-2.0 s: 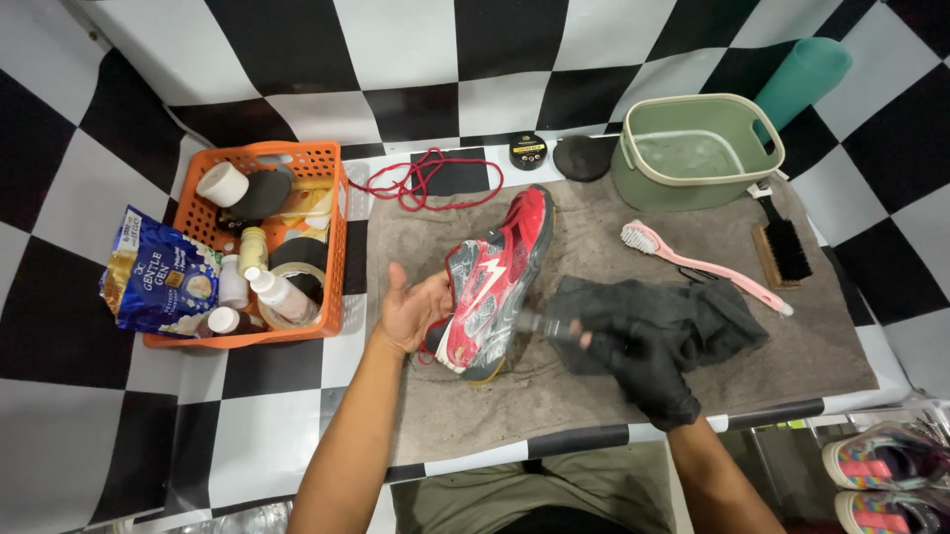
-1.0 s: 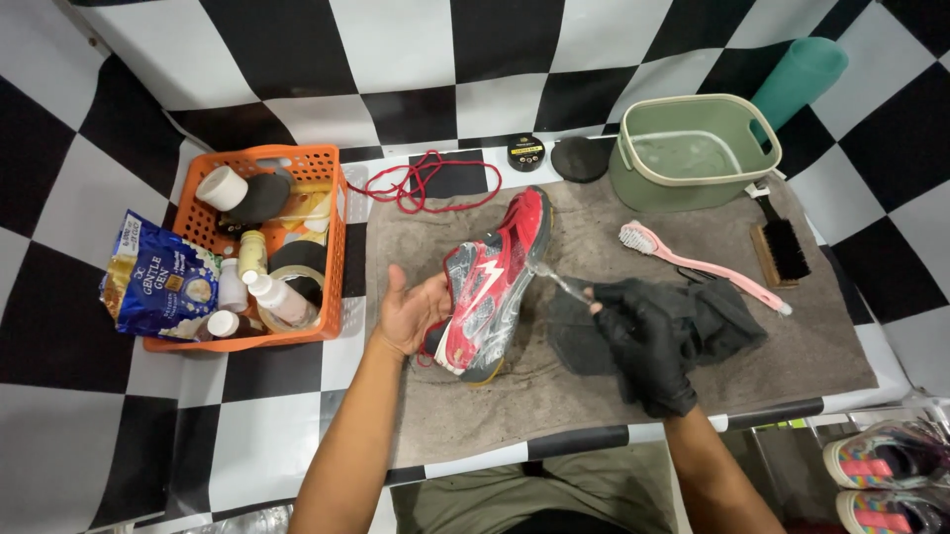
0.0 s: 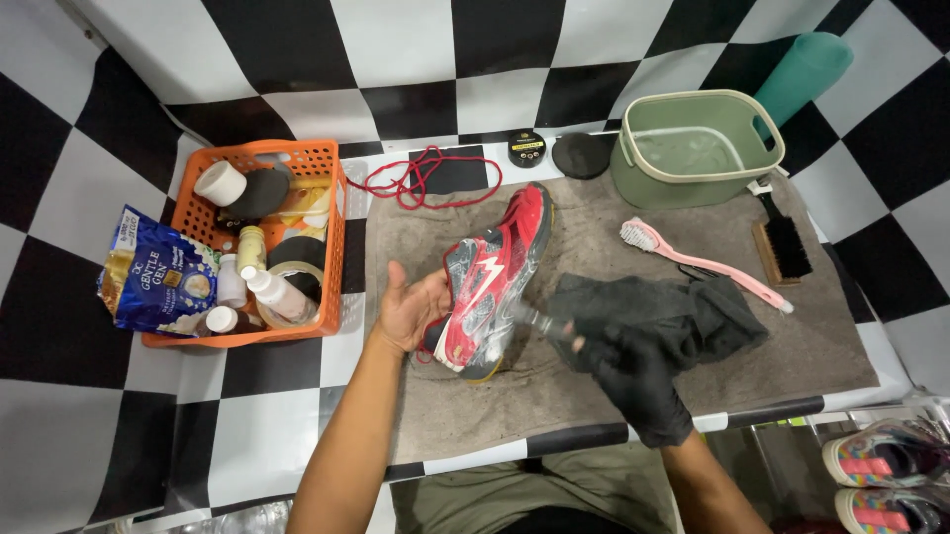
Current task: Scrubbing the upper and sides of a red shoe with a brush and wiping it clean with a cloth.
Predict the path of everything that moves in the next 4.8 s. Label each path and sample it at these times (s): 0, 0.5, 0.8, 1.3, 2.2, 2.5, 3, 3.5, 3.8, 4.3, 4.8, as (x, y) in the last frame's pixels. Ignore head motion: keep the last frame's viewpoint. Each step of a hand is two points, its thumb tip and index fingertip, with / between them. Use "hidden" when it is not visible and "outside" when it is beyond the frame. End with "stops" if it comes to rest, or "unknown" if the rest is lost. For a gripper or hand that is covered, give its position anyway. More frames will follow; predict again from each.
small clear toothbrush: (548, 326) (536, 361) (511, 392) (521, 386) (550, 314) (568, 280) (557, 284) (702, 144) (706, 153) (712, 166) (545, 273)
right hand: (554, 334)/(571, 324) (561, 384)/(565, 376) (545, 408)/(546, 405) (555, 401)/(552, 384) (562, 341)/(570, 328) (589, 305)/(589, 289) (583, 293)/(582, 276) (717, 163)/(715, 152) (707, 148)/(714, 157) (737, 176)/(734, 180) (569, 295)/(572, 291)

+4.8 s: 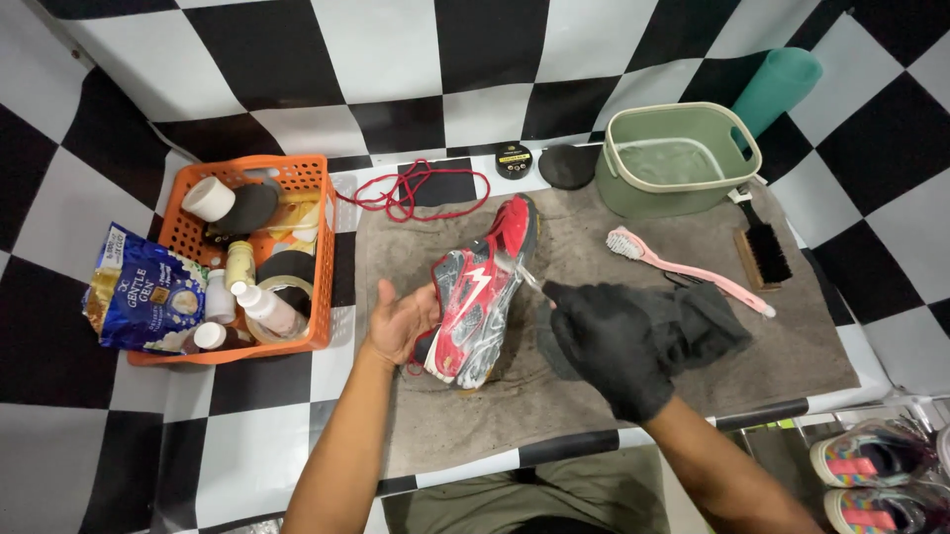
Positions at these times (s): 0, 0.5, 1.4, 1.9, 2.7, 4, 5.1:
small clear toothbrush: (531, 282) (524, 288) (514, 279) (519, 316) (492, 353) (488, 379) (517, 379)
right hand: (555, 303)/(558, 299) (549, 317)/(549, 307) (538, 292)/(533, 276) (535, 312)/(537, 304) (507, 388)/(516, 384) (515, 403)/(494, 386) (539, 415)/(536, 403)

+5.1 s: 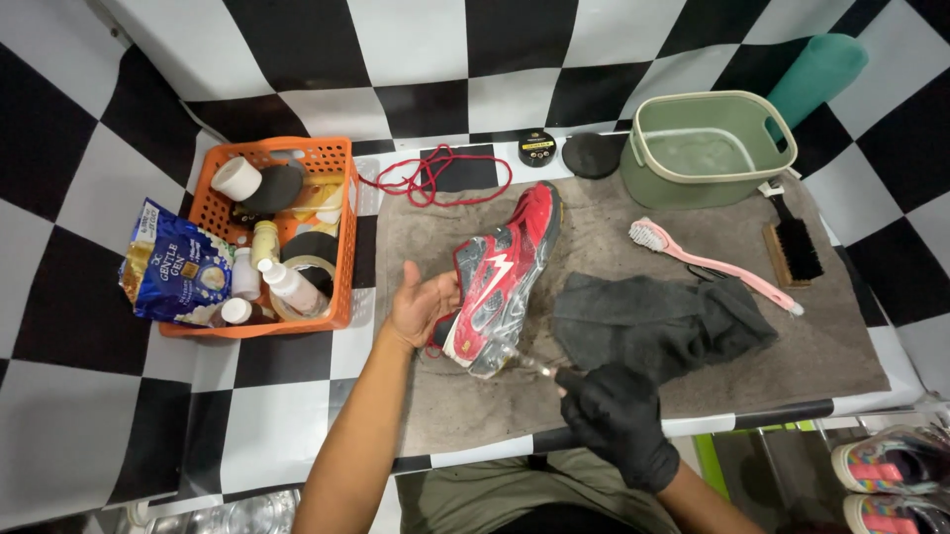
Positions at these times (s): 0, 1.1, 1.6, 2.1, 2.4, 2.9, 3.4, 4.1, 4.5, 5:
small clear toothbrush: (536, 366) (584, 262) (579, 273) (592, 236) (663, 190) (694, 149) (733, 160) (552, 310) (540, 323) (529, 335)
right hand: (557, 403)/(554, 391) (599, 291)/(601, 275) (607, 280)/(610, 265) (606, 261)/(607, 252) (679, 204)/(677, 197) (712, 141)/(709, 144) (753, 183)/(749, 178) (574, 305)/(569, 292) (556, 316)/(574, 331) (529, 352)/(546, 358)

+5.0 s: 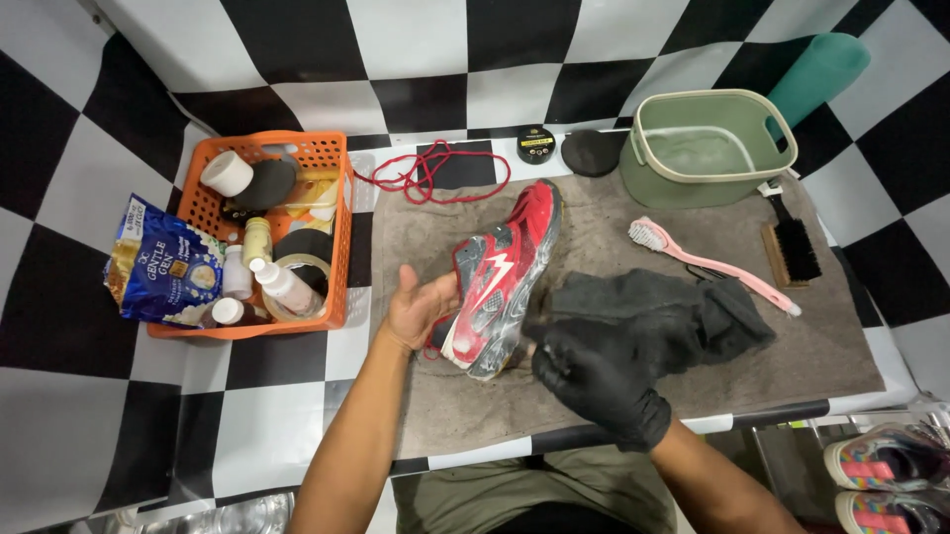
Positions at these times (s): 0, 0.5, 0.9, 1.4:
left hand: (396, 264)/(484, 265) (438, 272)/(448, 279) (453, 311)/(451, 296) (461, 313)/(452, 304)
right hand: (528, 357)/(545, 363) (548, 358)/(555, 364) (540, 351)/(573, 370) (546, 356)/(536, 340)

